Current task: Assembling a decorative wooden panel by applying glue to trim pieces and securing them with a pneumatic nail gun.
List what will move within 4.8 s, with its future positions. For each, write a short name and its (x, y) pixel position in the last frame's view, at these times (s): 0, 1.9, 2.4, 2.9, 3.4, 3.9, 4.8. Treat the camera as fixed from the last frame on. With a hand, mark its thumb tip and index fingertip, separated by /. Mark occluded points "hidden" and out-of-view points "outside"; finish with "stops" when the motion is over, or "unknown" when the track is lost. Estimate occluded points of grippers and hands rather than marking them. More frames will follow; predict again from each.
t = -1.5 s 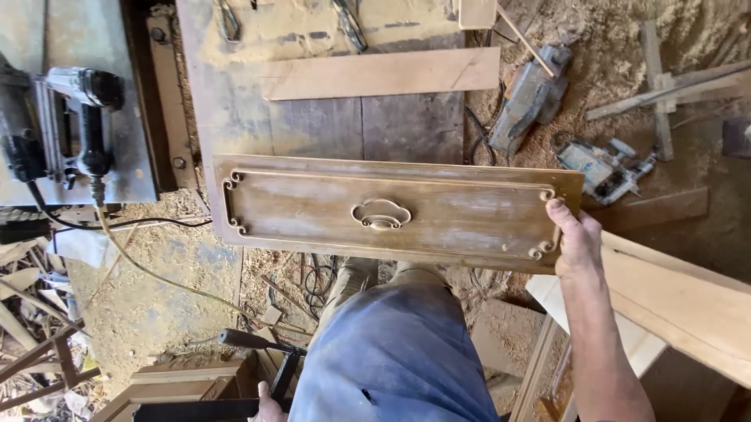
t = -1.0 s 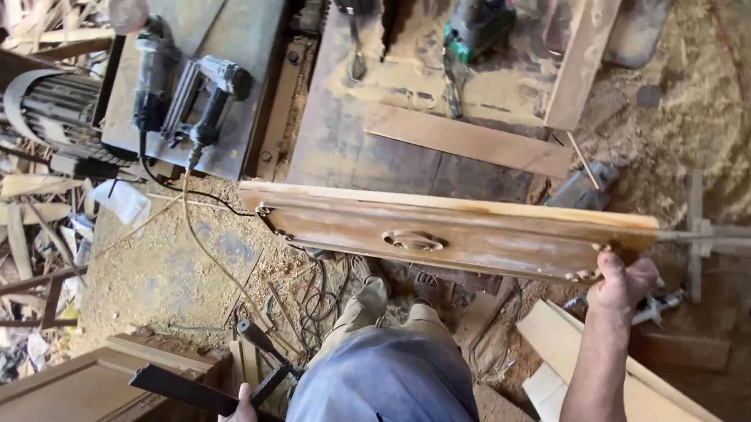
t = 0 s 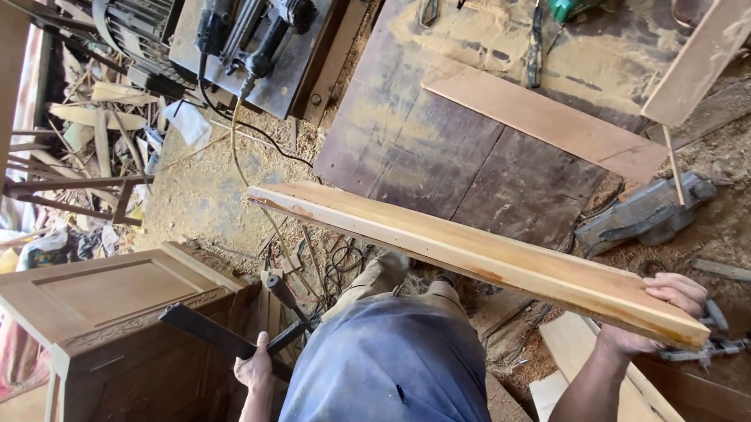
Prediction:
carved wooden panel: (464, 256) (437, 224) (468, 198) (471, 205) (468, 203) (465, 201) (470, 210)
black metal bar clamp: (246, 334) hidden (252, 344) (258, 355) (262, 346) (262, 315) (256, 320)
right hand: (666, 341)/(650, 298) (668, 306)/(648, 276) (685, 239)/(645, 260) (663, 258)/(633, 269) (455, 273)/(463, 244) (479, 246)/(490, 216) (476, 256)/(489, 220)

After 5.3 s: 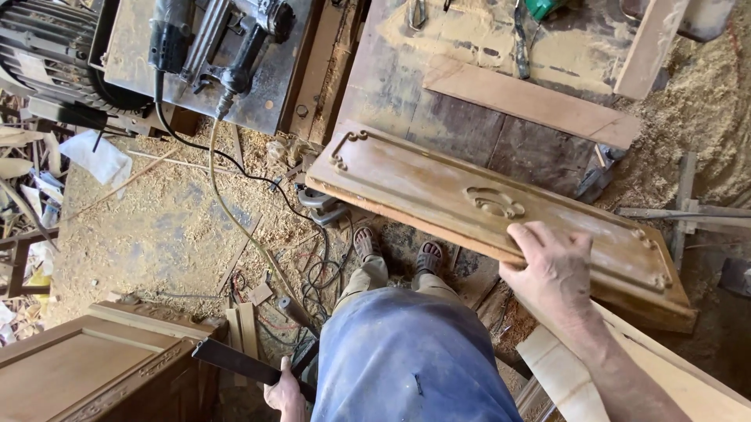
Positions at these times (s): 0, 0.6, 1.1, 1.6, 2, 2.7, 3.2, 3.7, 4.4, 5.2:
carved wooden panel: (493, 211) (481, 213) (477, 219) stops
black metal bar clamp: (264, 358) (131, 345) (284, 91) (451, 92) (459, 97) stops
pneumatic nail gun: (241, 45) (241, 45) (241, 45) (241, 45) (241, 45) (244, 18) (320, 178) (348, 209) (365, 215) (439, 237)
left hand: (284, 357)/(283, 369) (108, 325)/(133, 370) (295, 88)/(291, 79) (453, 76)/(451, 95) (444, 115)/(446, 115) (251, 59)/(230, 36) (311, 205)/(294, 211) (351, 225)/(329, 236) (359, 228)/(345, 233) (430, 248)/(415, 258)
right hand: (503, 259)/(511, 228) (482, 259)/(484, 243) (475, 264)/(495, 238) (595, 242)/(607, 225) (661, 268)/(624, 196) (566, 335)/(550, 290) (433, 263)/(431, 259) (425, 258)/(423, 254) (431, 258)/(426, 258) (438, 265)/(437, 250)

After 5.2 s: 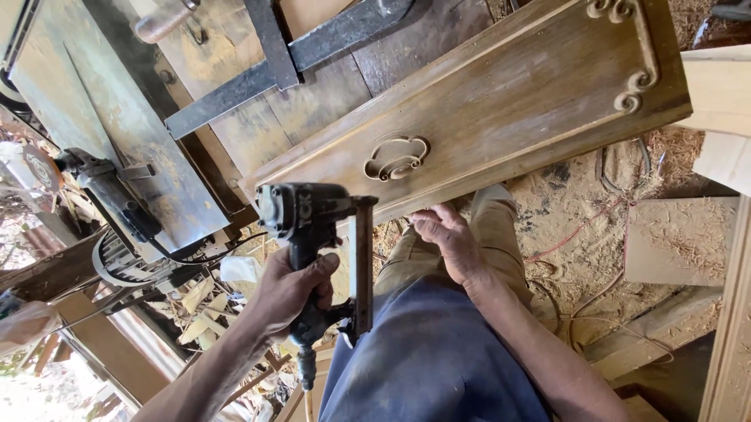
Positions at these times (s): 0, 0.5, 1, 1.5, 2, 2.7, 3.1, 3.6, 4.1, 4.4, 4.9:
pneumatic nail gun: (315, 252) (338, 250) (281, 311) (376, 236) (393, 219) (409, 232) (226, 285) (156, 211) (164, 173) (149, 180) (128, 192)
left hand: (340, 252)/(329, 276) (365, 250)/(355, 263) (311, 320)/(297, 342) (412, 248)/(390, 280) (419, 231)/(411, 233) (442, 242)/(432, 271) (254, 308)/(243, 309) (164, 215)/(142, 202) (192, 164)/(143, 168) (186, 179)/(135, 178) (245, 227)/(256, 217)
right hand: (418, 223)/(420, 200) (422, 230)/(422, 205) (486, 219)/(478, 194) (532, 172)/(534, 173) (521, 177)/(512, 161) (529, 181)/(513, 170) (474, 234)/(479, 217) (460, 206)/(450, 178) (416, 198)/(411, 139) (404, 186)/(418, 125) (666, 24)/outside

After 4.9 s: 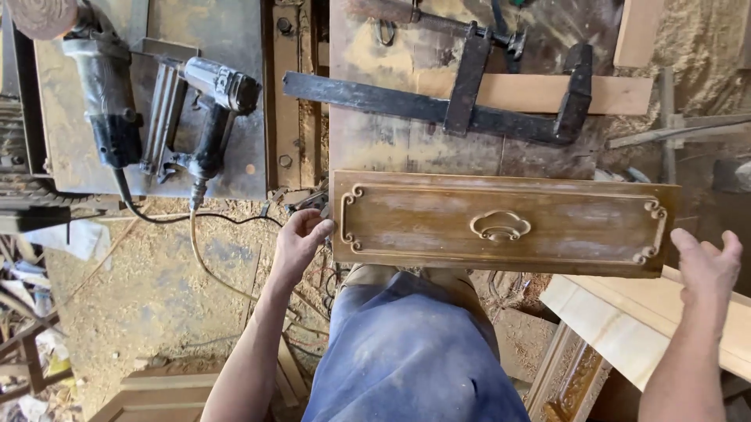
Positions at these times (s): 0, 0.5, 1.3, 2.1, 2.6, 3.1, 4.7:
carved wooden panel: (501, 224) (506, 219) (531, 179) (516, 226) (497, 217) stops
left hand: (331, 222)/(322, 213) (342, 248)/(334, 237) (303, 173)/(324, 193) (318, 261)/(334, 253) (298, 238)/(312, 231) (226, 260)/(251, 236) (360, 374)/(322, 370)
right hand: (678, 234)/(729, 236) (672, 210)/(670, 199) (703, 163)/(688, 147) (697, 221)/(694, 187) (660, 212)/(686, 186) outside/(651, 133) (695, 93)/(619, 106)

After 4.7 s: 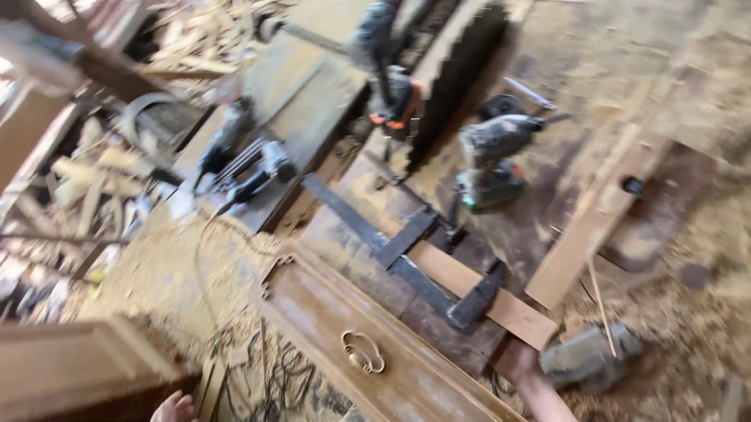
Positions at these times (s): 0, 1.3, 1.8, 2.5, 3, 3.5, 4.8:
left hand: (201, 417)/(182, 388) (428, 401)/(425, 364) (527, 309)/(526, 279) (645, 124)/(632, 109) (560, 12)/(548, 19) outside outside
right hand: (525, 340)/(475, 316) (728, 279)/(745, 257) (643, 242)/(667, 212) (606, 254)/(619, 229) unknown

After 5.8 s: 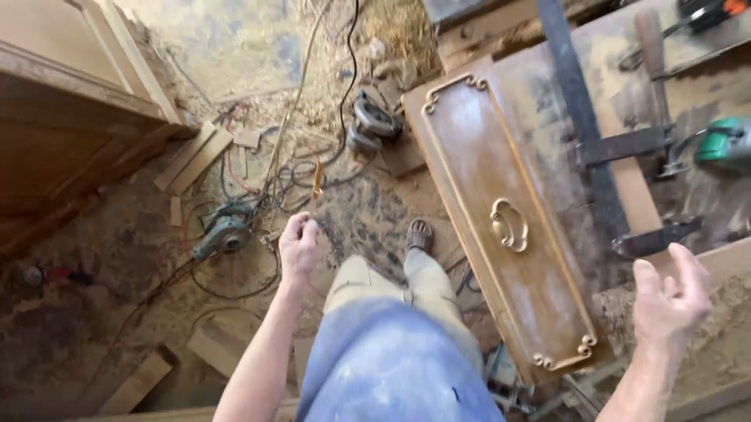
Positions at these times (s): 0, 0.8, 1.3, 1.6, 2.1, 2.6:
thin wooden glue stick: (316, 190) (205, 222) (247, 225) (330, 191) (318, 153) (330, 140)
small square wooden board: (405, 156) (405, 156) (405, 156) (405, 156) (405, 156) (383, 156)
left hand: (312, 225)/(315, 221) (201, 239)/(205, 246) (254, 250)/(251, 255) (333, 215)/(333, 218) (325, 177)/(328, 177) (336, 159)/(335, 158)
right hand: (644, 268)/(672, 252) (391, 326)/(403, 315) (388, 276)/(399, 272) (395, 211)/(401, 212) (406, 167)/(421, 157) (387, 175)/(387, 168)

